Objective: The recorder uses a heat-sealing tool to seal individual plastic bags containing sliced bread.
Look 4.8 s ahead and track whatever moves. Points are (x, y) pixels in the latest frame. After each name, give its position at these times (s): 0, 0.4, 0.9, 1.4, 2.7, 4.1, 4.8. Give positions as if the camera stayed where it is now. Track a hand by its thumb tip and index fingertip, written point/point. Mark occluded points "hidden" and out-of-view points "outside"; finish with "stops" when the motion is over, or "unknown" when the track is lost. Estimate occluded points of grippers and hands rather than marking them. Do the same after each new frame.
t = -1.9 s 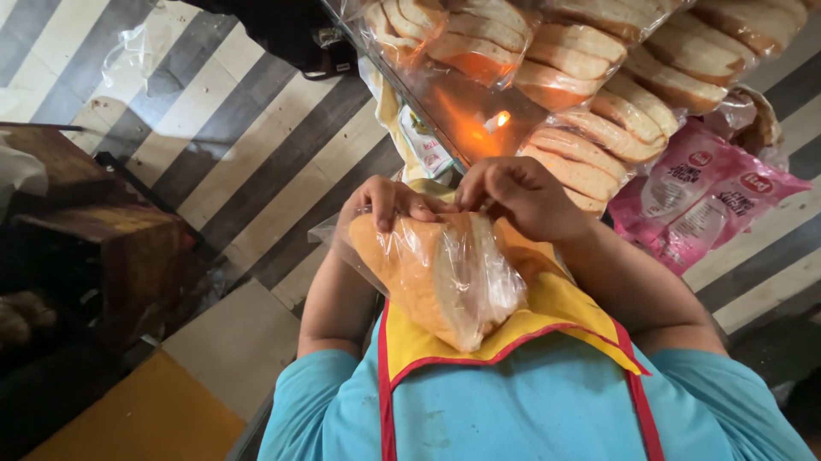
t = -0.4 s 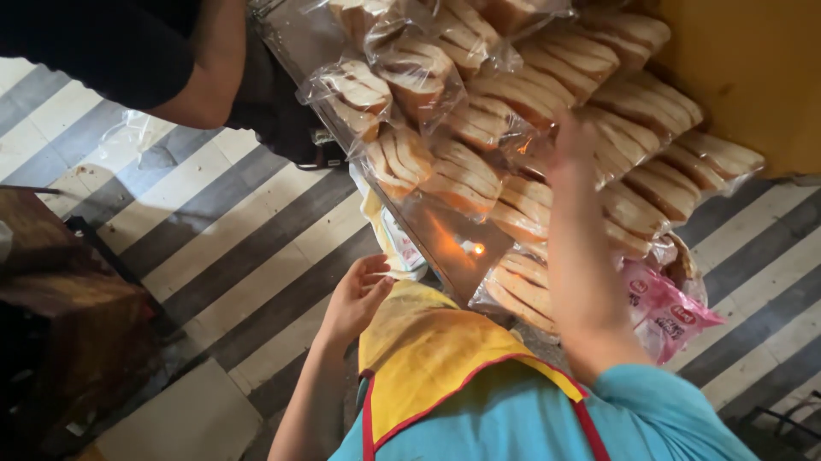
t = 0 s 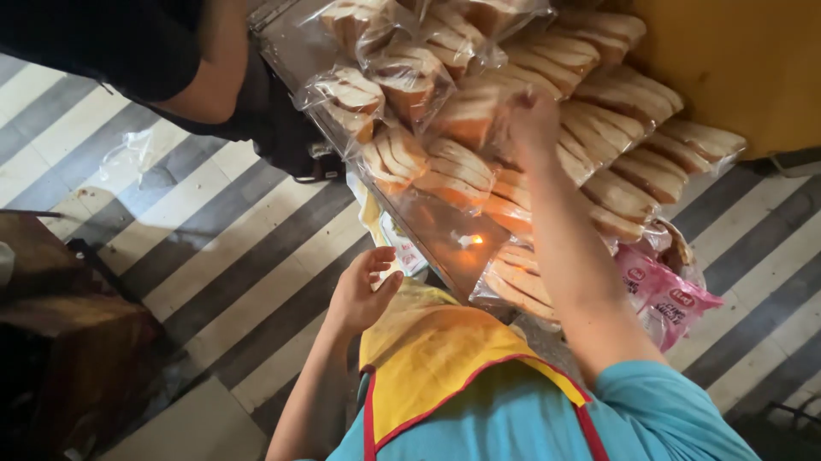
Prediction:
clear bag of sliced bread: (472, 110) (543, 137) (509, 293) (455, 336) (451, 303) (397, 260) (390, 276)
left hand: (398, 274)/(391, 252) (395, 273)/(389, 242) (475, 335)/(480, 282) (419, 353)/(400, 331) (384, 293)/(405, 282) (328, 240)/(382, 229) (305, 273)/(366, 256)
right hand: (511, 101)/(510, 101) (593, 75)/(597, 88) (532, 330)/(546, 311) (532, 389)/(561, 349) (455, 317)/(448, 309) (455, 228)/(452, 239) (447, 244)/(443, 253)

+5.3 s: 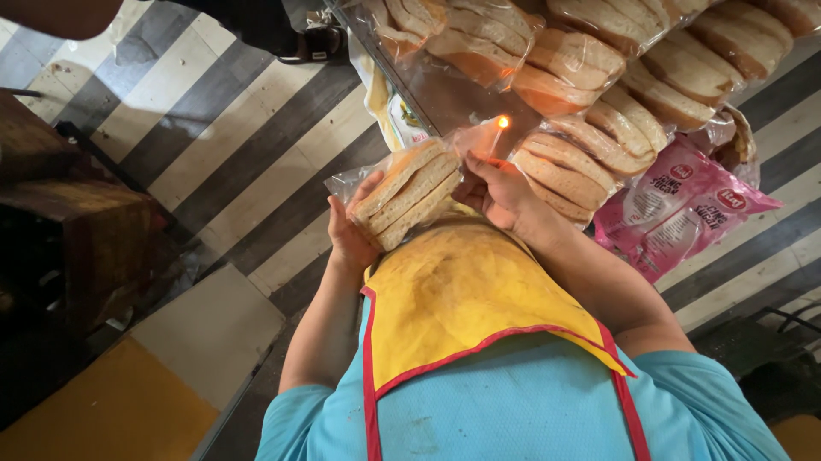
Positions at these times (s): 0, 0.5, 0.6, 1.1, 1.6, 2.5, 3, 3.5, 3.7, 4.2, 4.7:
clear bag of sliced bread: (408, 192) (408, 200) (411, 208) (430, 289) (427, 250) outside outside stops
clear bag of sliced bread: outside outside outside outside outside outside outside outside outside (305, 8) (400, 161)
left hand: (325, 197)/(381, 174) (368, 219)/(377, 190) (372, 233)/(371, 202) (368, 241)/(379, 245) (377, 224)/(398, 199) (429, 119)/(432, 113) (402, 35)/(425, 50) (386, 2)/outside outside outside (293, 43)/outside
right hand: (473, 155)/(466, 164) (473, 158)/(469, 172) (465, 171)/(469, 189) (465, 176)/(451, 190) (493, 175)/(479, 157) outside (528, 86)/(541, 101) (610, 133)/(597, 133) (578, 135)/(584, 133) (547, 144)/(544, 117) (491, 73)/(423, 61)

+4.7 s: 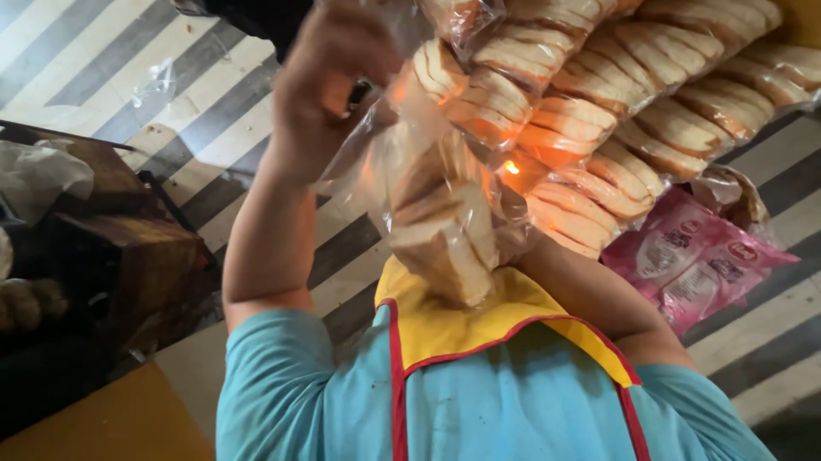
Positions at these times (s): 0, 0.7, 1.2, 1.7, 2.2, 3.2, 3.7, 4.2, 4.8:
clear bag of sliced bread: (436, 211) (466, 216) (493, 240) (506, 239) (514, 256) (518, 216) (501, 236) (486, 245) (485, 203)
left hand: (392, 121)/(385, 80) (432, 201)/(456, 162) (439, 267)/(482, 197) (461, 273)/(480, 241) (521, 325)/(485, 287) (493, 283)/(512, 240) (512, 270)/(502, 259) (443, 230)/(488, 217) (519, 233)/(518, 199)
right hand: (529, 150)/(469, 133) (536, 169)/(463, 182) (576, 190)/(501, 178) (566, 199)/(489, 175) (537, 308)/(540, 270) (513, 274)/(560, 280) (518, 215)/(535, 198) (501, 258)/(509, 249) (517, 214)/(521, 225)

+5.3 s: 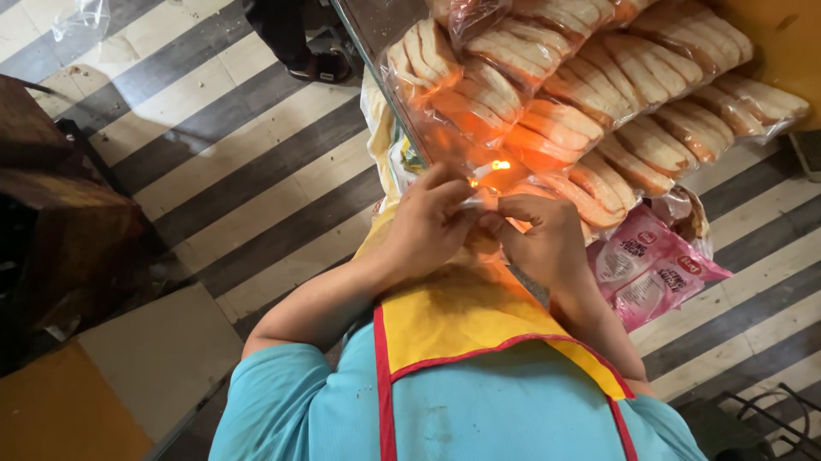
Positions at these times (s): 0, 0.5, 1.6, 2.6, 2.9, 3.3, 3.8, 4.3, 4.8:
clear bag of sliced bread: (477, 237) (438, 214) (422, 208) (457, 219) (428, 228) (432, 248) (436, 235) (408, 130) (458, 73)
clear bag of sliced bread: (467, 13) (467, 13) (467, 13) (467, 13) (467, 13) (467, 13) (467, 13) (467, 13) (532, 1)
left hand: (474, 208)/(474, 195) (390, 131)/(411, 123) (362, 195)/(392, 180) (402, 212)/(425, 177) (380, 218)/(409, 184) (398, 214)/(416, 213) (411, 240)/(418, 198) (387, 125)/(398, 109) (432, 80)/(413, 34)
right hand: (482, 219)/(487, 209) (502, 179)/(493, 183) (483, 181)/(470, 180) (476, 223)/(462, 215) unknown

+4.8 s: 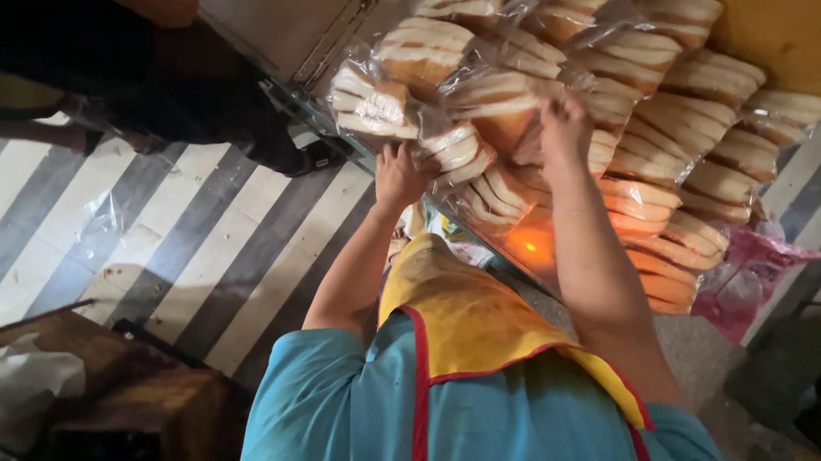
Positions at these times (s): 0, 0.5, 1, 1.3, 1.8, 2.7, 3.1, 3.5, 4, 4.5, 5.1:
clear bag of sliced bread: (455, 154) (413, 144) stops
clear bag of sliced bread: (494, 109) (589, 145) (578, 231) (538, 238) (501, 252) (507, 246) (548, 232) (536, 224) (553, 206) (610, 214) (595, 275)
left hand: (434, 167)/(407, 137) (553, 199)/(584, 96) (510, 244)/(504, 205) (428, 172)/(489, 196) (433, 221)/(468, 202) (475, 207)/(498, 183) (487, 182)/(504, 175) (460, 200)/(479, 168) (464, 218)/(475, 174) (453, 206)/(462, 150) (528, 300)/(517, 272)
right hand: (543, 96)/(542, 101) (586, 138)/(597, 138) (608, 281)/(610, 281) (690, 213)/(639, 224) (597, 283)/(600, 266) (543, 236)/(515, 221) (494, 246)/(499, 228) (562, 258)/(566, 233) (637, 234)/(590, 202) (636, 227)/(596, 206) (570, 326)/(572, 303)

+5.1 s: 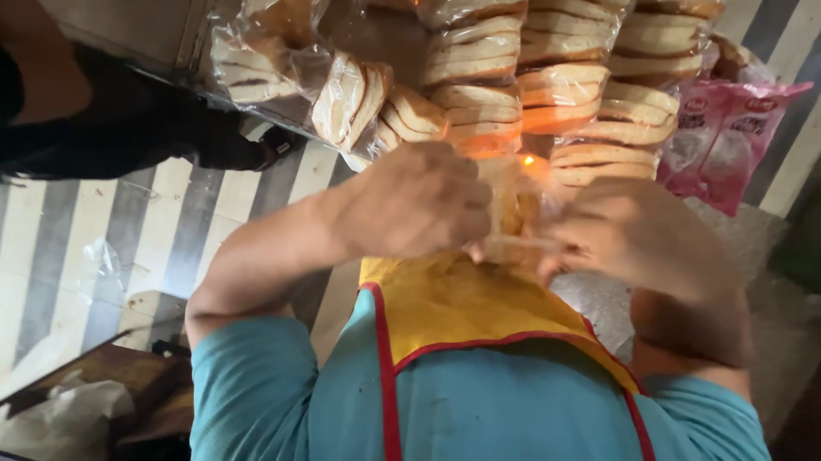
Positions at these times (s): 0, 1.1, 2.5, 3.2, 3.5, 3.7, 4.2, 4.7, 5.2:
clear bag of sliced bread: (516, 218) (508, 223) (546, 210) (533, 205) (513, 217) (479, 210) (414, 216) stops
left hand: (480, 250)/(459, 223) (476, 269)/(480, 258) (537, 255)/(566, 211) (517, 213)/(540, 205) (523, 212)/(540, 197) (514, 146)/(517, 140) (359, 173)/(412, 167) (340, 188)/(394, 186) (350, 193)/(389, 189)
right hand: (549, 256)/(542, 232) (515, 285)/(560, 291) (535, 237)/(526, 243) (531, 233)/(543, 201) (512, 218)/(512, 211) (495, 218)/(498, 217) (491, 196)/(474, 199) (483, 193)/(468, 200) (481, 194)/(466, 199)

